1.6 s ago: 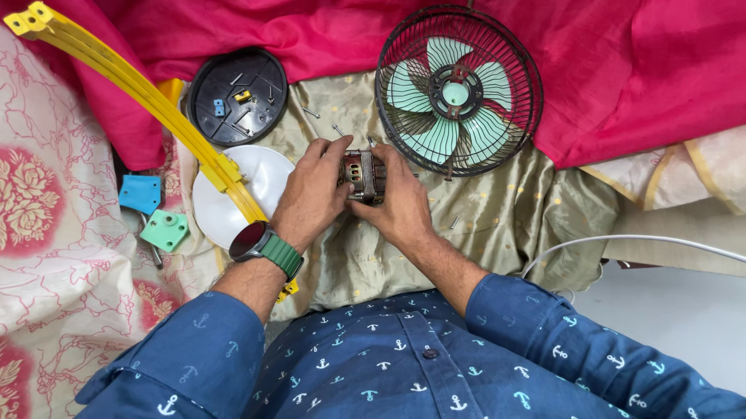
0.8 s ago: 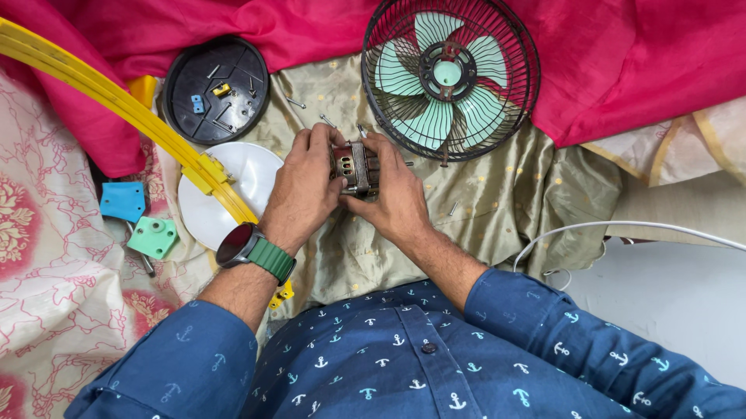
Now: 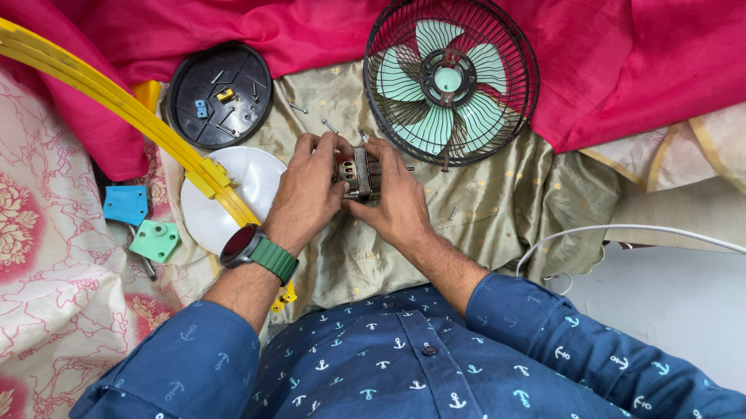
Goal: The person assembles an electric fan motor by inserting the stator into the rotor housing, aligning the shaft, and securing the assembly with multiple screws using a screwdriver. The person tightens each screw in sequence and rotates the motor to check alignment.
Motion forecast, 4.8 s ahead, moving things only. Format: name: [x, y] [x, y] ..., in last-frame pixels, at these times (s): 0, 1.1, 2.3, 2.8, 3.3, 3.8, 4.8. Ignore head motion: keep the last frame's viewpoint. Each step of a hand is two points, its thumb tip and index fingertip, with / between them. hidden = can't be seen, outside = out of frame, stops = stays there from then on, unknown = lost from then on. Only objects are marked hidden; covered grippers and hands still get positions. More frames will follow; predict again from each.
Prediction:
metal fan motor: [359, 173] [356, 173] [358, 172] [359, 172] [358, 174] [375, 177] [351, 158]
left hand: [345, 189]/[344, 148] [343, 187]/[335, 131] [343, 187]/[348, 142] [344, 188]/[348, 143] [341, 188]/[350, 151] [396, 182]/[343, 151] [346, 148]/[348, 150]
right hand: [347, 204]/[371, 143] [348, 204]/[369, 144] [347, 204]/[373, 139] [347, 205]/[372, 142] [346, 205]/[371, 142] [358, 206]/[419, 126] [396, 164]/[372, 185]

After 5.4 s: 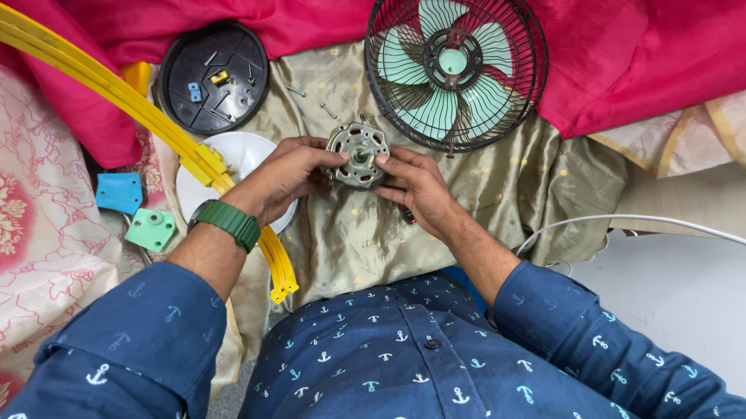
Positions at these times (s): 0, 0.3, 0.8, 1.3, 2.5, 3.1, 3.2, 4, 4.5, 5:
metal fan motor: [357, 156] [348, 164] [343, 162] stops
long silver bolt: [329, 111] [329, 111] [329, 111] [329, 111] [343, 126] [339, 137] [337, 132] [336, 131] [347, 122] [358, 113]
left hand: [343, 158]/[345, 157] [342, 166]/[338, 163] [334, 163]/[332, 169] [317, 113]/[307, 117] [330, 125]/[328, 105] [317, 125]/[315, 151] [316, 116]/[309, 144] [321, 116]/[316, 130] [319, 106]/[318, 150] [312, 113]/[305, 136]
right hand: [384, 156]/[371, 152] [369, 163]/[368, 144] [362, 162]/[369, 154] [367, 156]/[373, 155] [350, 117]/[344, 132] [335, 147]/[338, 130] [335, 148]/[336, 130] [336, 142]/[334, 130] [337, 138]/[332, 140] [366, 120]/[363, 122]

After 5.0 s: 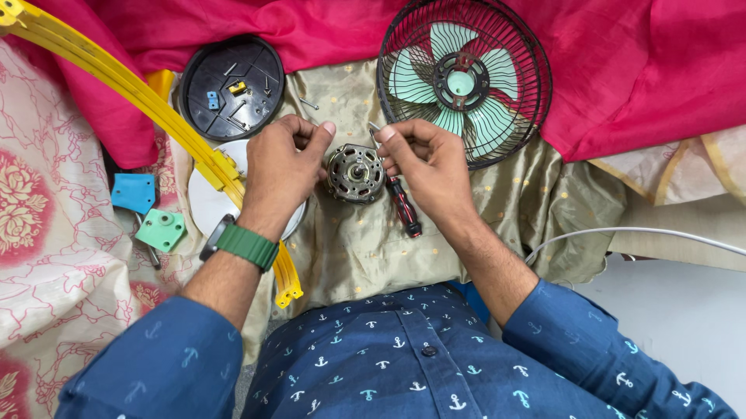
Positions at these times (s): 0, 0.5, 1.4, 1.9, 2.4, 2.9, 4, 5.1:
metal fan motor: [354, 173] [354, 173] [356, 170] [358, 170] [376, 170] [371, 172] [381, 181] [369, 185]
long silver bolt: [374, 127] [393, 143] hidden hidden hidden hidden hidden [384, 163]
left hand: [330, 124]/[321, 145] [331, 125]/[334, 116] [326, 137]/[322, 145] [328, 138]/[324, 145] [345, 131]/[345, 140] [333, 137]/[341, 150] [351, 152]/[350, 165] [358, 151]/[357, 147]
right hand: [383, 135]/[379, 136] [403, 151]/[403, 146] [392, 163]/[388, 167] [395, 160]/[389, 164] [406, 165]/[398, 164] [408, 180]/[401, 171] [426, 202]/[421, 211] [398, 164]/[399, 155]

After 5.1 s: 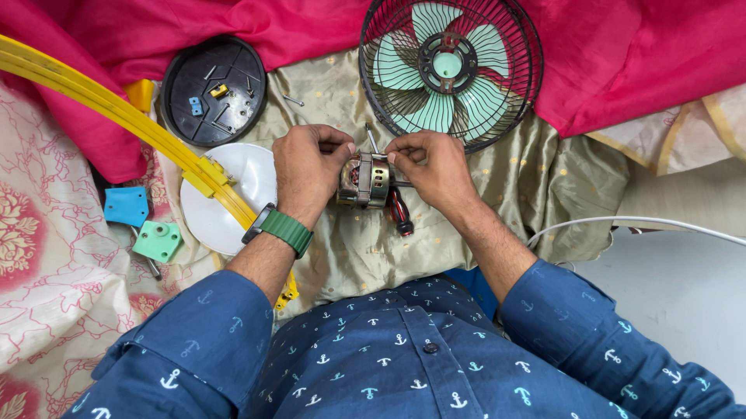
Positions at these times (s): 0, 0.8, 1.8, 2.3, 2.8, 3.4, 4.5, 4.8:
long silver bolt: [378, 156] [367, 154] [357, 153] stops
left hand: [349, 147]/[348, 142] [343, 147]/[340, 143] [340, 147]/[340, 139] [343, 152]/[342, 148] [345, 155]/[345, 151] [337, 163]/[344, 149] stops
right hand: [392, 156]/[391, 147] [380, 157]/[380, 146] [370, 156]/[371, 144] stops

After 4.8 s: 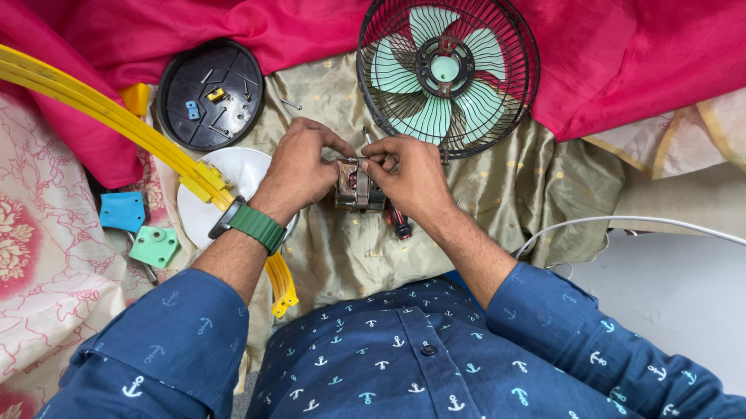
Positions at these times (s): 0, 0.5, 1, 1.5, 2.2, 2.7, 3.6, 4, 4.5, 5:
metal fan motor: [359, 185] [359, 185] [358, 183] [360, 184] [379, 190] [377, 189] [374, 184] [366, 178] [336, 154] [332, 165]
left hand: [337, 167]/[348, 153] [336, 170]/[343, 151] [332, 166]/[340, 130] [336, 167]/[348, 151] [392, 202]/[350, 163] [388, 200]/[352, 159] [389, 197]/[349, 158] [387, 184]/[344, 154] [361, 168]/[290, 133] [359, 180]/[299, 147]
right hand: [367, 165]/[367, 149] [365, 166]/[366, 150] [365, 166]/[367, 149] [363, 165]/[368, 147] [371, 168]/[365, 149] [373, 171]/[368, 150] [370, 171]/[367, 150] [373, 157]/[368, 149] [405, 151]/[401, 142] [402, 150]/[399, 140]

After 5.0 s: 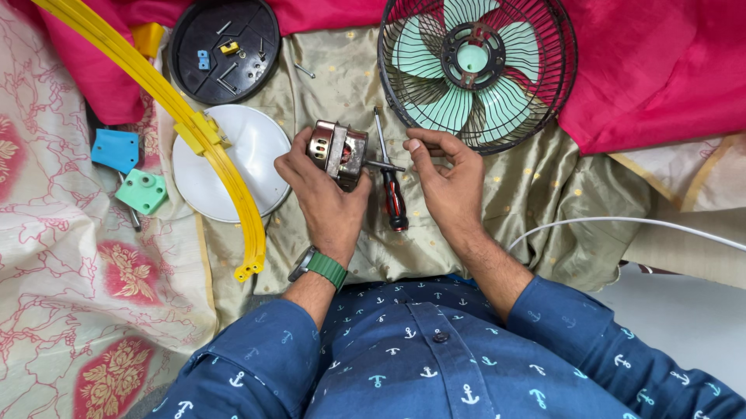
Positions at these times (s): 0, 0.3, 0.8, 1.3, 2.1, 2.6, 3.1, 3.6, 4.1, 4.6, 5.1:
metal fan motor: [338, 152] [341, 154] [338, 174] stops
long silver bolt: [304, 70] [304, 70] hidden hidden hidden hidden [349, 140] [357, 138] [350, 146] stops
left hand: [364, 171]/[306, 130] [371, 173]/[309, 132] [340, 57]/[324, 54] [328, 67]/[328, 64] [298, 78]/[300, 67] [359, 99]/[361, 104] [336, 135]/[332, 133] [350, 145]/[345, 135] [339, 154]/[338, 138] [335, 152]/[333, 146] [335, 150]/[331, 149]
right hand: [412, 145]/[409, 134] [411, 147]/[407, 136] [419, 143]/[416, 130] [426, 137]/[421, 126] [428, 136]/[425, 123] [391, 116]/[368, 128] [360, 143]/[356, 141] [366, 137]/[358, 153] [356, 156]/[353, 132] [352, 155]/[354, 143] [353, 160]/[353, 148]

